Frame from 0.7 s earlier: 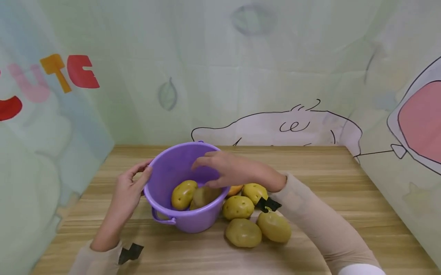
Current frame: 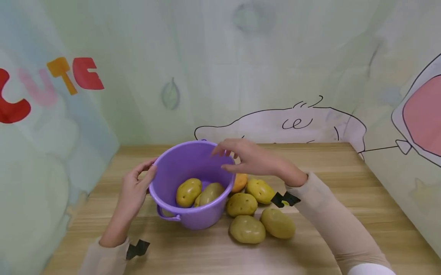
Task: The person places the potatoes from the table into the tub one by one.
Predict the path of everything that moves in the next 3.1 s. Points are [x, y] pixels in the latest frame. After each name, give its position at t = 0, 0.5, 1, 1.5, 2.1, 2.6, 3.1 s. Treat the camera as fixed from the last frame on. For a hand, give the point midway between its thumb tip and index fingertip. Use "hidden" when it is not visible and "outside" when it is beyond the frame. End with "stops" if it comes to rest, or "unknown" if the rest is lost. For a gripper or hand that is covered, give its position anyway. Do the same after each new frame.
right hand: [210, 163] [235, 159] [248, 175] [249, 188] stops

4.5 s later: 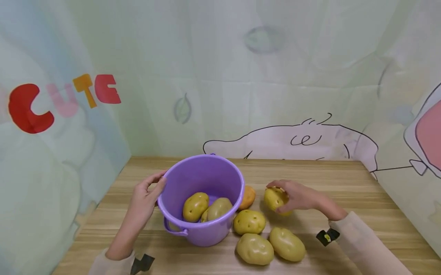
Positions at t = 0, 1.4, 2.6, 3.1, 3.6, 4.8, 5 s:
yellow spotted potato: hidden [278, 181] [261, 167] [242, 163] [227, 169] [215, 189] [216, 199]

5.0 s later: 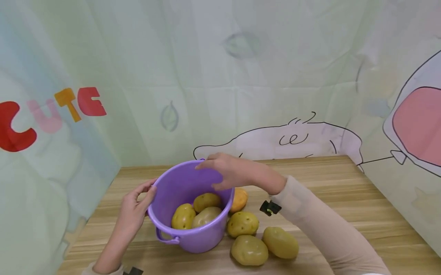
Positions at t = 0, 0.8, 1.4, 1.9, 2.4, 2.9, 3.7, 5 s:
right hand: [197, 177] [212, 169] [231, 176] [241, 189] [250, 212] [256, 229] [261, 244] [261, 239]

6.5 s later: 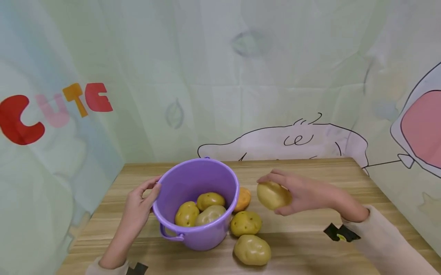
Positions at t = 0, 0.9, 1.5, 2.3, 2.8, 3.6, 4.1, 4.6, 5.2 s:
smooth tan potato: [274, 196] [256, 181] [240, 174] [218, 175] [212, 180] [193, 201] stops
right hand: [257, 196] [240, 181] [224, 174] [202, 175] [199, 180] [204, 178] [219, 169] [229, 167] [229, 187]

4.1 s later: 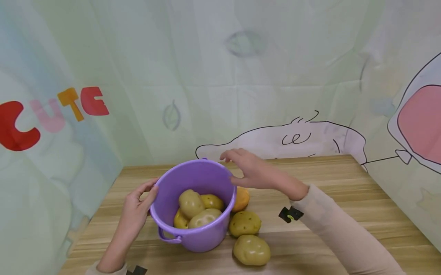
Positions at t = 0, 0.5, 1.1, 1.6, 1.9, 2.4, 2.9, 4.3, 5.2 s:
orange potato: [241, 199] [241, 199] [241, 199] [241, 197] [240, 198] [240, 199] [240, 197] [245, 170] [242, 163]
right hand: [217, 170] [227, 168] [228, 188] [223, 198] [222, 199] [223, 200] [222, 199] [233, 171] [227, 164]

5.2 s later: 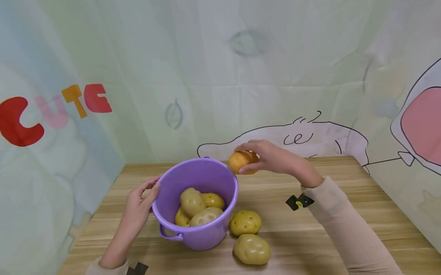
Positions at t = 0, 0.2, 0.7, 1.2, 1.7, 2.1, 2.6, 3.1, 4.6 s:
orange potato: [243, 162] [239, 162] [226, 166] [213, 176] [210, 182] [210, 185] [213, 196] stops
right hand: [228, 163] [225, 164] [213, 168] [200, 178] [198, 183] [198, 186] [201, 180] [208, 177] [233, 199]

